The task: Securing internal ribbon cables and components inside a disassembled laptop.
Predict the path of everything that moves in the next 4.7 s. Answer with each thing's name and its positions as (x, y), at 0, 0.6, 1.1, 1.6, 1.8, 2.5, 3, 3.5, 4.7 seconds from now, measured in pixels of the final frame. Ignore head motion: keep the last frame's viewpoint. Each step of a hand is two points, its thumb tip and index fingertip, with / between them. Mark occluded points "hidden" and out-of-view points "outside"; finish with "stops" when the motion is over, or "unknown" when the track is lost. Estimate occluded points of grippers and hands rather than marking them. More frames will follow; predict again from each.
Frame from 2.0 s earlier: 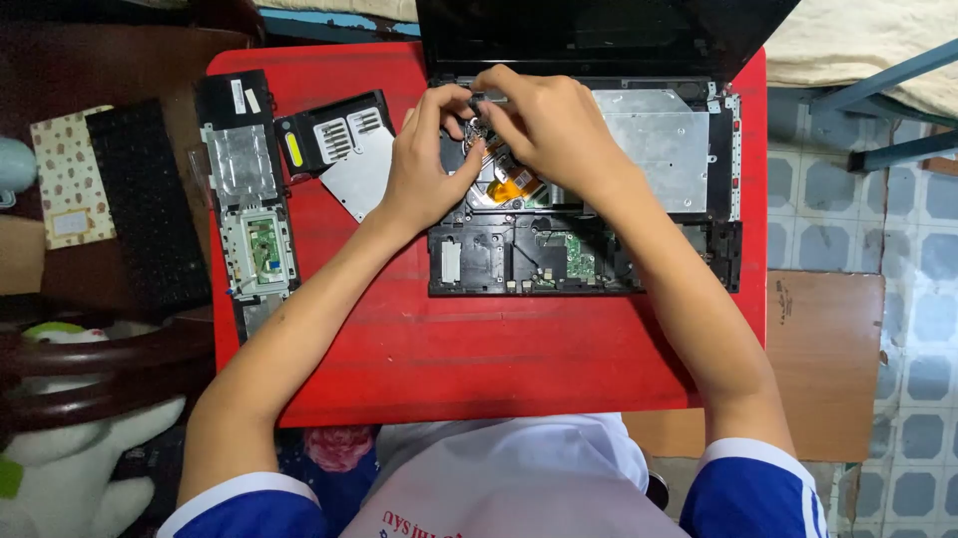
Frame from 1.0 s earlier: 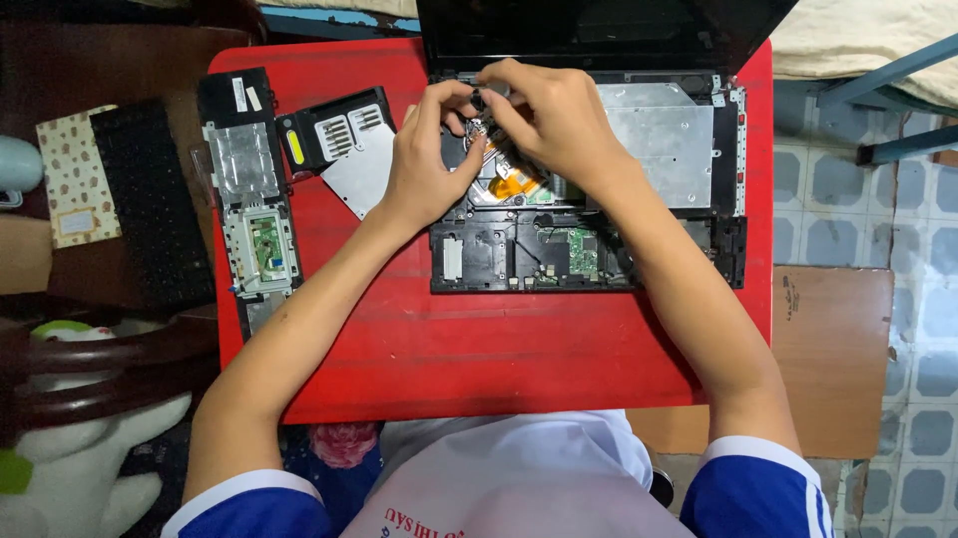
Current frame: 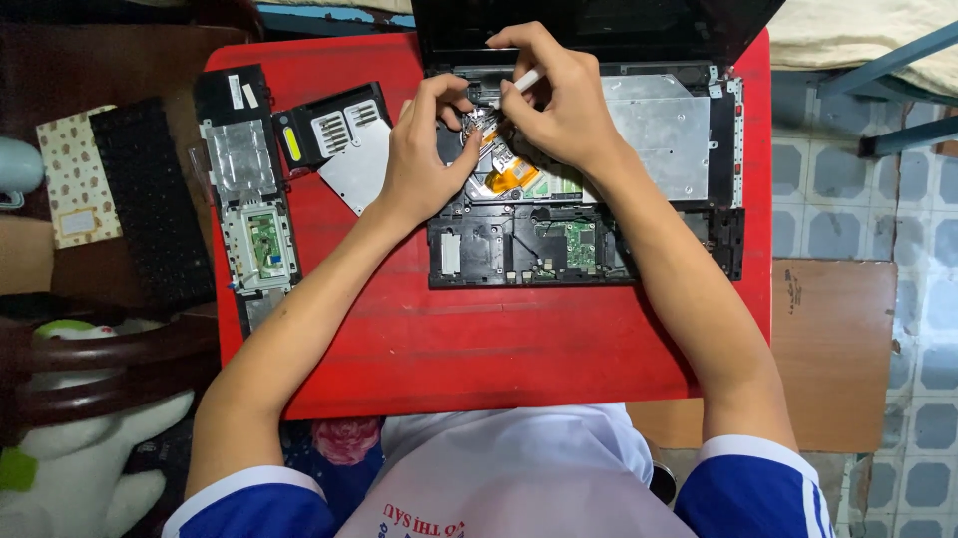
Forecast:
right hand: (506, 84)/(492, 47) (485, 82)/(485, 73) (495, 73)/(495, 58) (497, 80)/(490, 64) (499, 81)/(489, 67) (497, 77)/(492, 62) (495, 80)/(489, 68) (496, 91)/(486, 65) (492, 93)/(486, 71)

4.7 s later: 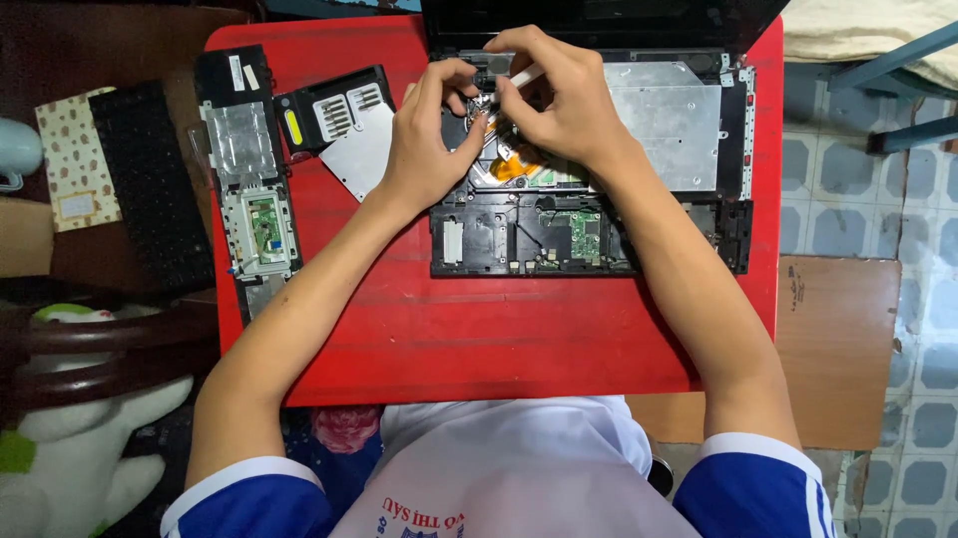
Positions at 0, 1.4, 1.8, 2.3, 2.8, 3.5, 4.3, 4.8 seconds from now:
right hand: (499, 75)/(492, 52) (500, 83)/(482, 54) (496, 78)/(488, 66) (501, 83)/(487, 65) (500, 79)/(489, 70) (493, 76)/(491, 72) (494, 78)/(478, 55) (495, 82)/(483, 65)

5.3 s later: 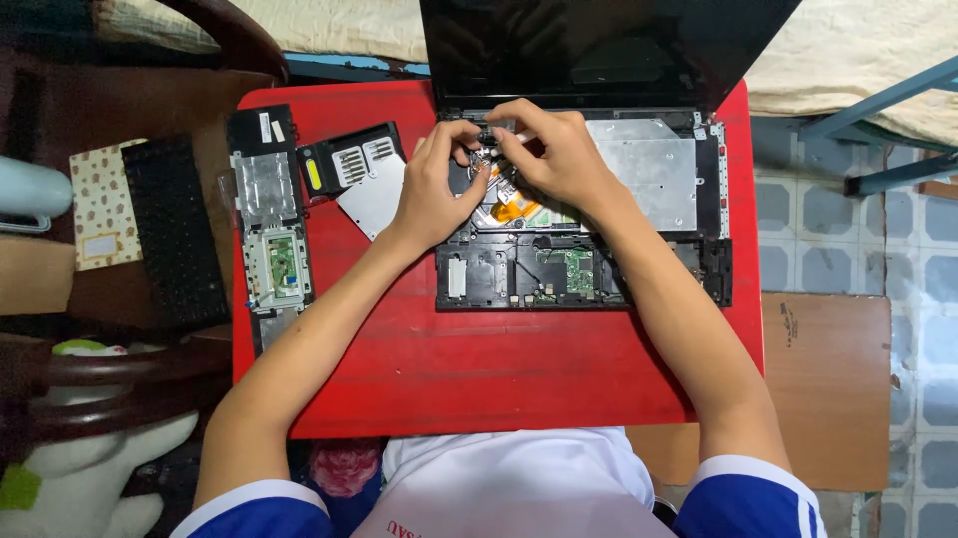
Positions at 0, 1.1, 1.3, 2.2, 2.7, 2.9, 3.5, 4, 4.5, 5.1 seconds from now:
left hand: (486, 172)/(476, 134) (485, 168)/(478, 137) (486, 170)/(478, 139) (487, 170)/(478, 138) (486, 170)/(478, 139) (491, 175)/(478, 138) (507, 190)/(478, 138) (506, 185)/(478, 139) (501, 182)/(478, 138) (496, 179)/(478, 141)
right hand: (495, 131)/(482, 120) (501, 141)/(486, 112) (493, 139)/(486, 118) (498, 136)/(490, 122) (498, 139)/(489, 120) (498, 139)/(487, 121) (500, 144)/(488, 128) (496, 156)/(482, 139) (469, 159)/(498, 169) (475, 166)/(472, 148)

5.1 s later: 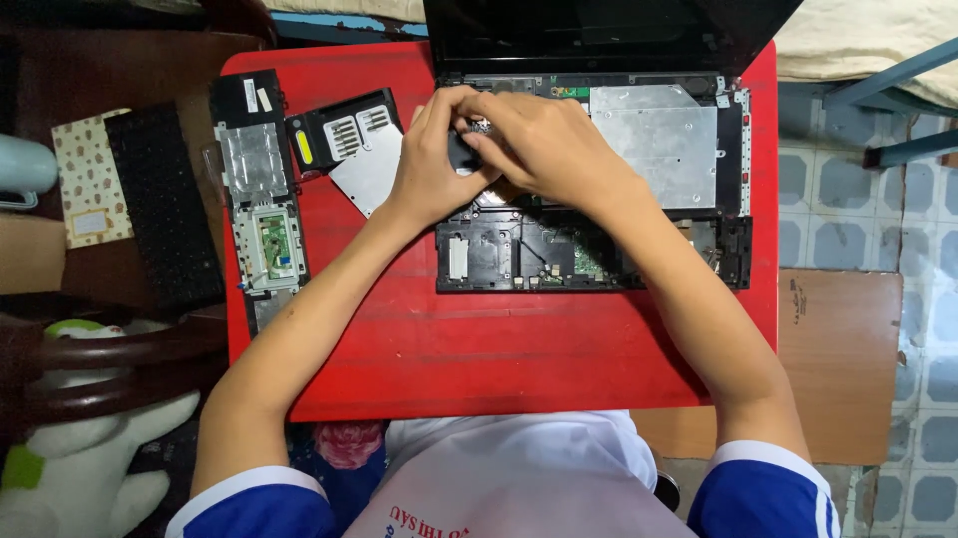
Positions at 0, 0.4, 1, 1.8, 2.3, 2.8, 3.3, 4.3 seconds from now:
left hand: (500, 150)/(481, 107) (500, 149)/(481, 106) (505, 154)/(480, 105) (510, 154)/(481, 105) (500, 148)/(481, 106) (504, 154)/(482, 106) (501, 152)/(480, 106) (514, 165)/(479, 105)
right hand: (478, 136)/(474, 116) (495, 139)/(466, 115) (494, 133)/(470, 119) (492, 127)/(481, 119) (498, 139)/(465, 106) (487, 134)/(490, 129) (499, 145)/(465, 107) (511, 123)/(496, 104)

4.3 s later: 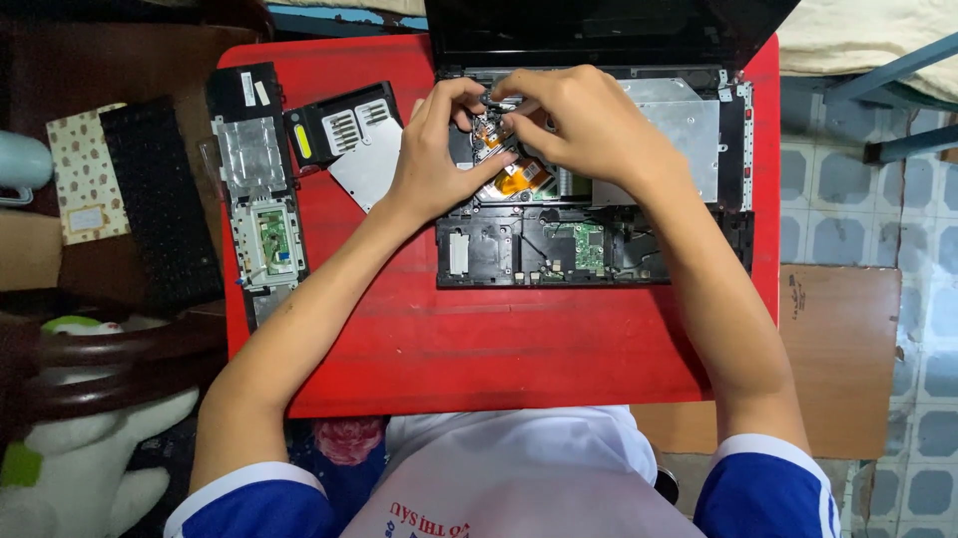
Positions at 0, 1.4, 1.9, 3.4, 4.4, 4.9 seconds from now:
small white-handled screwdriver: (522, 109) (558, 79) (570, 95) hidden (608, 181) (600, 192)
right hand: (512, 116)/(497, 97) (539, 88)/(526, 66) (565, 103)/(551, 86) (562, 94)/(561, 86) (586, 180)/(580, 153) (573, 184)/(578, 166)

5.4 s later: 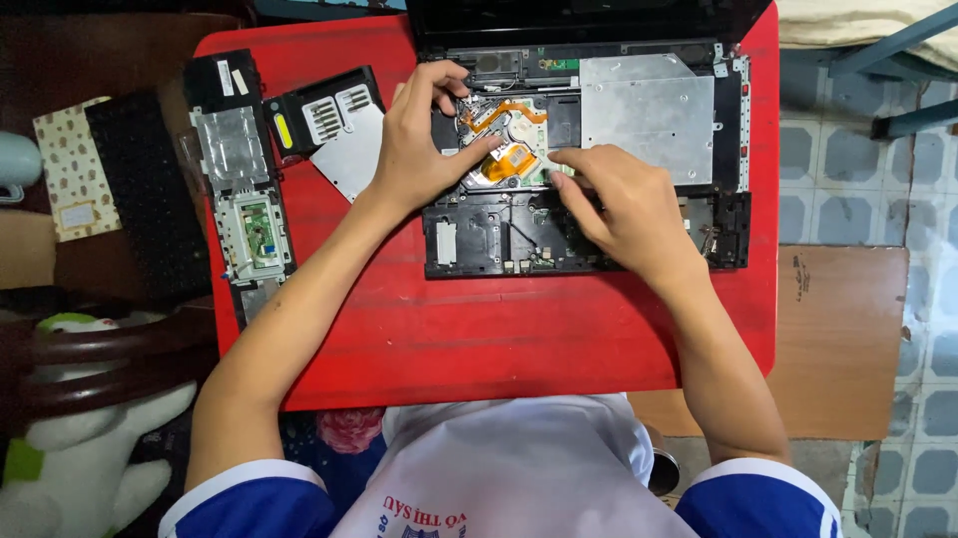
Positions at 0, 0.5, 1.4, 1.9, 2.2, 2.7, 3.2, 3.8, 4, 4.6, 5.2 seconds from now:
small white-handled screwdriver: (575, 173) (575, 173) (566, 176) (570, 182) (571, 179) (553, 186) (551, 187) (551, 188) (543, 183) (535, 183) (535, 178)
right hand: (558, 175)/(556, 156) (562, 174)/(557, 155) (562, 180)/(554, 166) (560, 182)/(548, 144) (559, 180)/(554, 141) (543, 190)/(533, 158) (547, 193)/(531, 164) (545, 193)/(531, 161) (539, 193)/(531, 166) stops

